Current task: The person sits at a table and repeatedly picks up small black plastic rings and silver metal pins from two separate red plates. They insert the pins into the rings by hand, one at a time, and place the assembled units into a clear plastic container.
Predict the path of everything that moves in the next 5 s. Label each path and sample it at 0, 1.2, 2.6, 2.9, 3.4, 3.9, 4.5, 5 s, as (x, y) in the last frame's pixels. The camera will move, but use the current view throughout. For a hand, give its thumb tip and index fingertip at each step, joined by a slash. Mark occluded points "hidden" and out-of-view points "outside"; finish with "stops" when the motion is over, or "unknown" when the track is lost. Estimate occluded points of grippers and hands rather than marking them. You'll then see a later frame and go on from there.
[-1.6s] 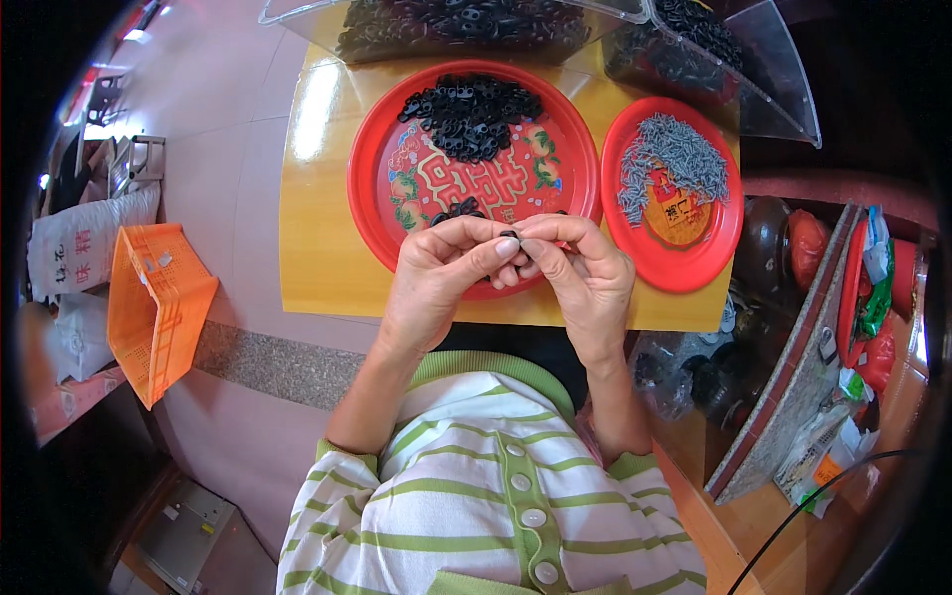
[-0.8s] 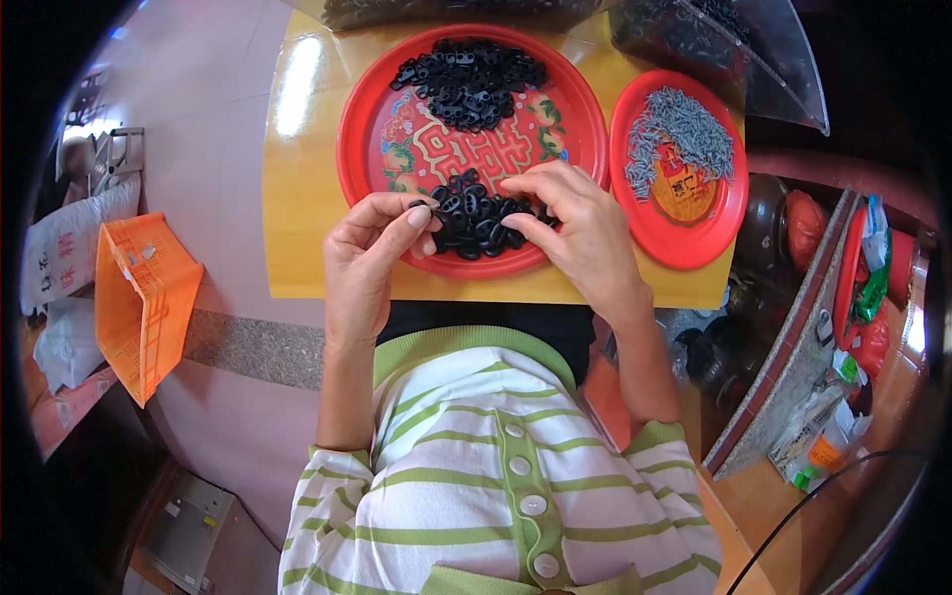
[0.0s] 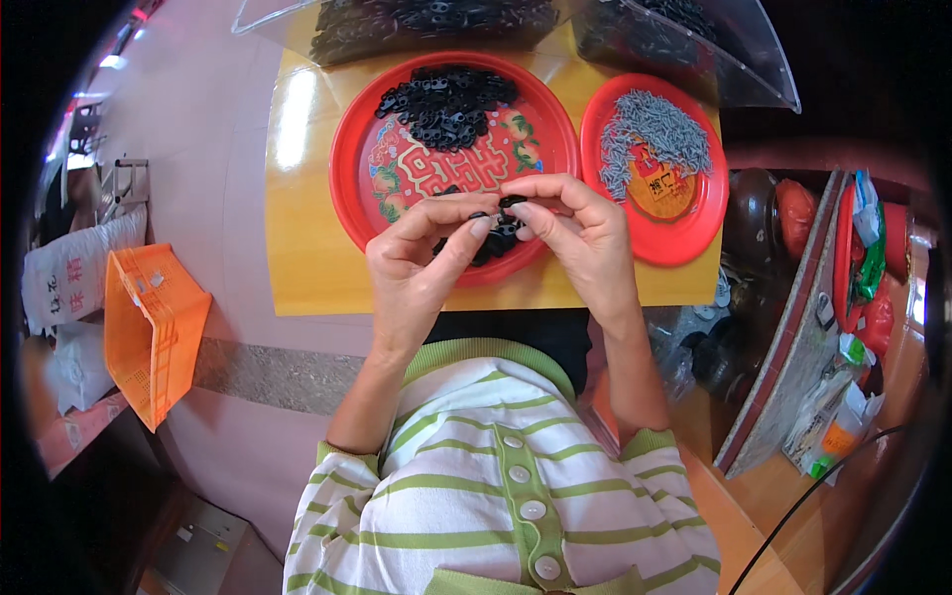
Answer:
black plastic ring: (479, 217) (492, 226) (509, 208) (522, 222) (533, 240) hidden hidden hidden
black plastic oval piece: (512, 201) (512, 223) (516, 212) (529, 221) (536, 242) hidden hidden hidden
left hand: (481, 227)/(484, 207) (493, 232)/(495, 227) (481, 213)/(499, 213) (513, 235)/(517, 202) (514, 245)/(522, 231) (488, 207)/(497, 190) (495, 216)/(500, 198) (508, 221)/(499, 207)
right hand: (525, 210)/(514, 191) (531, 233)/(519, 209) (508, 233)/(526, 192) (527, 245)/(532, 209) (532, 250)/(532, 235) (735, 35)/(747, 22) (639, 214)/(642, 205) (630, 211)/(633, 204)

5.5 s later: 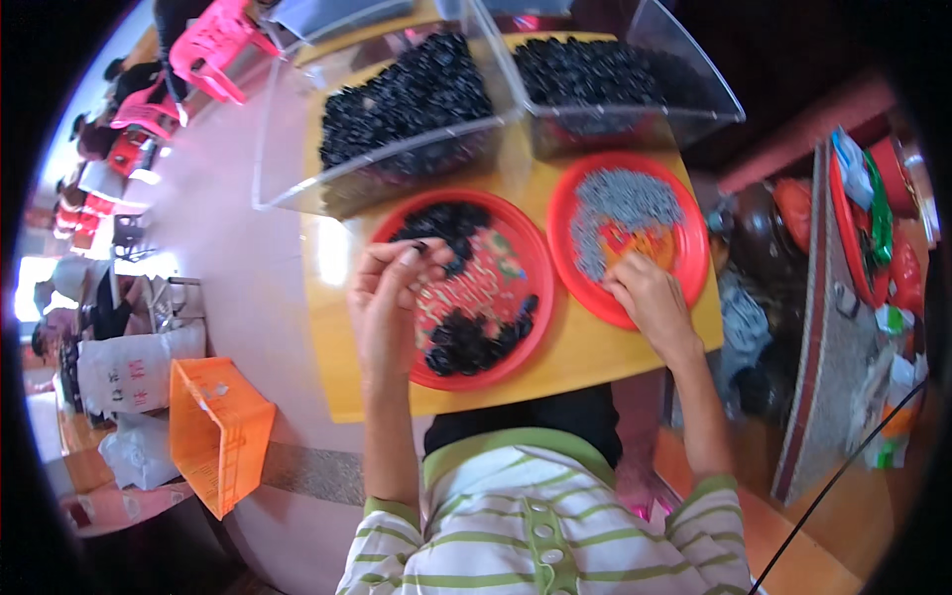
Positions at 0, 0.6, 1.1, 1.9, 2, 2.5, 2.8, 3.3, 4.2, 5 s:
black plastic ring: (419, 247) (494, 335) (498, 339) (499, 337) (498, 335) (495, 354) (494, 361) (502, 354) (502, 353) (483, 320)
silver metal pin: hidden (598, 300) (509, 337) (503, 341) (502, 336) (502, 356) (501, 362) (513, 355) (513, 354) (494, 321)
left hand: (406, 254)/(410, 245) (480, 339)/(497, 324) (487, 342)/(500, 333) (491, 341)/(501, 335) (491, 340)/(500, 334) (491, 363)/(497, 351) (493, 368)/(498, 358) (502, 361)/(507, 352) (503, 361)/(508, 351) (482, 326)/(488, 318)
right hand: (615, 282)/(620, 277) (609, 309)/(607, 296) (523, 338)/(514, 327) (517, 340)/(509, 332) (517, 339)/(509, 328) (516, 354)/(510, 348) (512, 364)/(506, 356) (536, 306)/(535, 290) (532, 283)/(529, 274) (521, 305)/(520, 292)

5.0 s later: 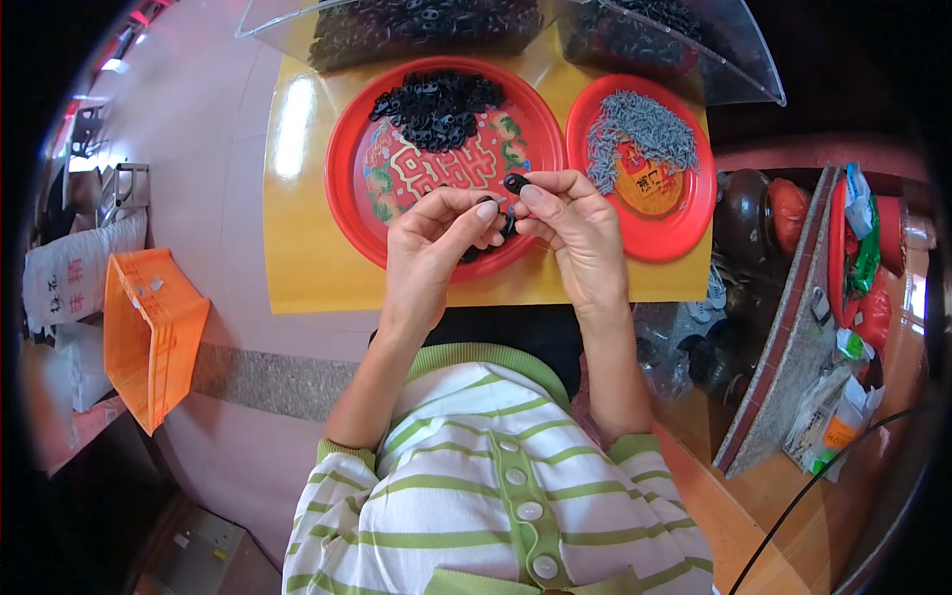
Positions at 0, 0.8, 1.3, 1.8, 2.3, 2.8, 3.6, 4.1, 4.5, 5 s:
black plastic ring: (486, 201) (472, 199) (478, 205) (481, 209) (486, 213) (494, 212) (495, 207) (512, 210) (514, 219) (511, 229)
black plastic oval piece: (516, 183) (512, 196) (508, 203) (508, 207) (507, 209) (503, 211) (502, 213) (515, 205) (516, 212) (515, 229)
left hand: (484, 207)/(491, 200) (473, 208)/(477, 196) (479, 211)/(485, 207) (483, 219)/(486, 213) (487, 220)/(491, 212) (488, 220)/(494, 213) (482, 214)/(488, 213) (478, 209)/(487, 188) (490, 235)/(490, 199) (493, 242)/(493, 219)
right hand: (537, 192)/(534, 179) (528, 205)/(523, 182) (524, 209)/(516, 185) (525, 214)/(511, 195) (524, 211)/(516, 197) (522, 213)/(509, 199) (514, 214)/(509, 205) (516, 230)/(526, 200) (519, 239)/(529, 203) (515, 244)/(521, 222)

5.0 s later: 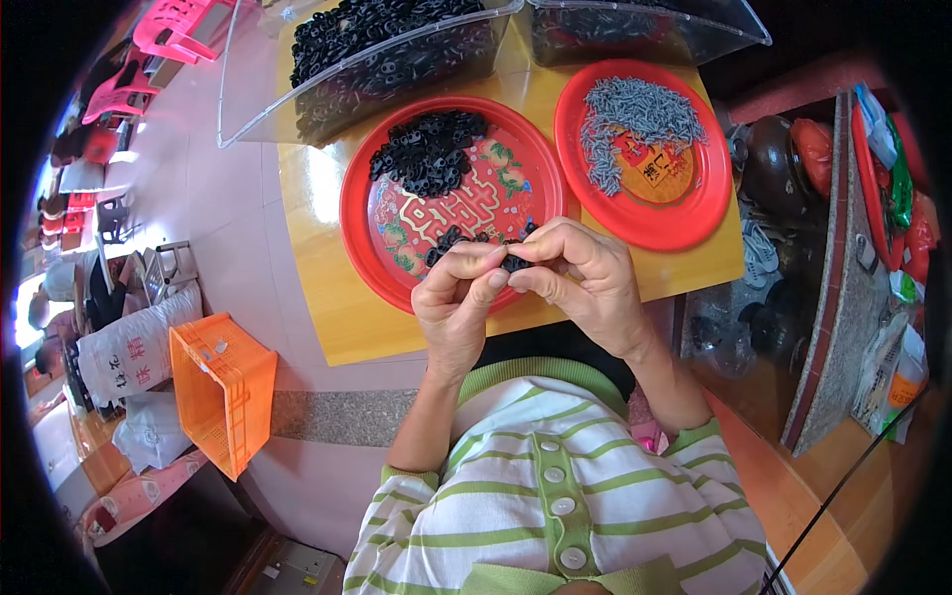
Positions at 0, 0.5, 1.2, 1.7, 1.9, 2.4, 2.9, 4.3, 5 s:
black plastic ring: hidden hidden hidden hidden hidden (481, 208) (484, 218) (469, 248) (469, 255)
left hand: (501, 278)/(495, 256) (449, 245)/(445, 222) (476, 287)/(448, 224) (505, 272)/(486, 215) (498, 257)/(475, 218) (479, 215)/(474, 205) (478, 227)/(467, 220) (466, 256)/(465, 242) (467, 264)/(464, 250)
right hand: (519, 278)/(521, 255) outside (552, 253)/(561, 224) (531, 254)/(538, 233) (531, 257)/(539, 238) (641, 201)/(644, 194) (637, 186)/(640, 179) (794, 593)/(801, 567) outside

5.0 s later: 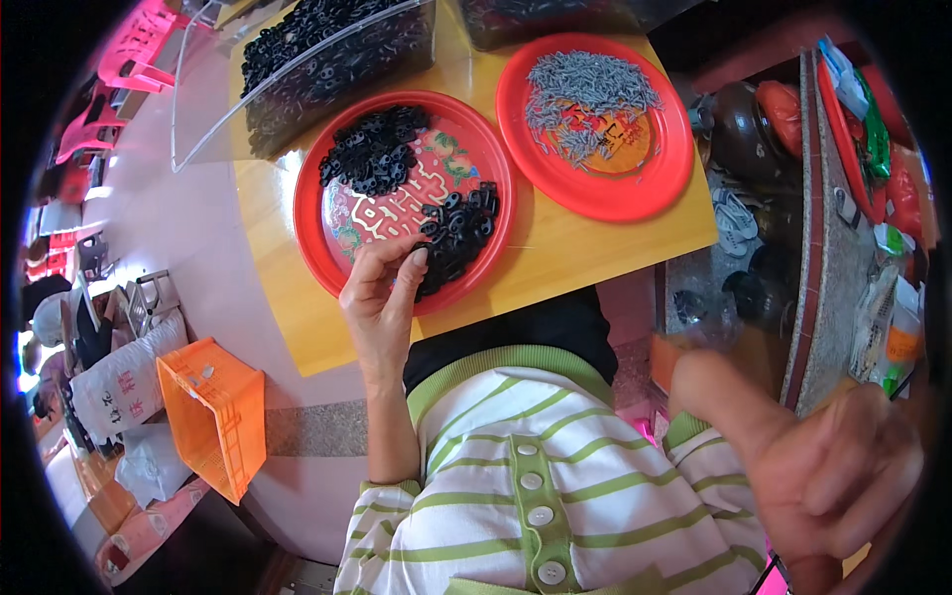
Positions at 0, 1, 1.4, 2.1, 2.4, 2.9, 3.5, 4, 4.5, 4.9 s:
black plastic ring: (422, 247) (445, 252) (449, 247) (449, 227) (453, 233) (433, 233) (406, 234) (424, 227) (446, 249) (456, 269)
silver metal pin: hidden hidden hidden hidden hidden (546, 178) (411, 229) (426, 227) (454, 248) (469, 268)
left hand: (422, 256)/(418, 242) (443, 257)/(439, 244) (448, 254)/(446, 244) (437, 232)/(445, 220) (436, 231)/(451, 216) (427, 240)/(430, 213) (394, 245)/(407, 226) (420, 239)/(430, 229) (441, 256)/(450, 247) (454, 276)/(460, 270)
right hand: outside/(827, 592) (669, 154)/(672, 149) (665, 152)/(672, 148) (653, 152)/(659, 151) (651, 150)/(658, 144) (565, 183)/(553, 167) (423, 223)/(415, 215) (443, 225)/(436, 220) (469, 242)/(461, 237) (472, 226)/(467, 214)

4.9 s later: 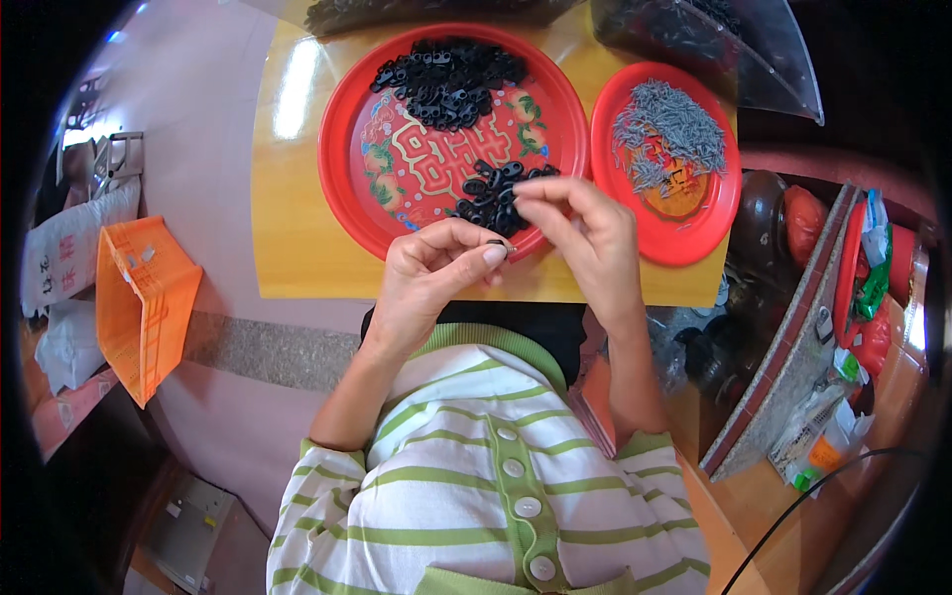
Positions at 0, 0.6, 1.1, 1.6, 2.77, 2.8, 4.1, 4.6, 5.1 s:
black plastic ring: (495, 244) (479, 231) (505, 177) (511, 179) (523, 184) (522, 183) (522, 189) hidden hidden
silver metal pin: (510, 248) (492, 236) (519, 176) (523, 182) hidden hidden hidden hidden hidden
black plastic oval piece: hidden (502, 181) (537, 163) (536, 173) (533, 178) (532, 180) (528, 190) hidden hidden
left hand: (492, 251)/(497, 246) (476, 237)/(482, 232) (503, 184)/(508, 175) (509, 189)/(510, 178) (514, 196)/(520, 179) (514, 196)/(520, 181) (506, 189)/(510, 173) (435, 148)/(442, 134) (481, 173)/(483, 156)
right hand: (531, 208)/(531, 193) (507, 185)/(513, 172) (564, 176)/(557, 161) (561, 184)/(552, 164) (549, 198)/(550, 176) (548, 199)/(550, 177) (528, 208)/(533, 189) (784, 34)/(803, 13) (722, 190)/(724, 177)

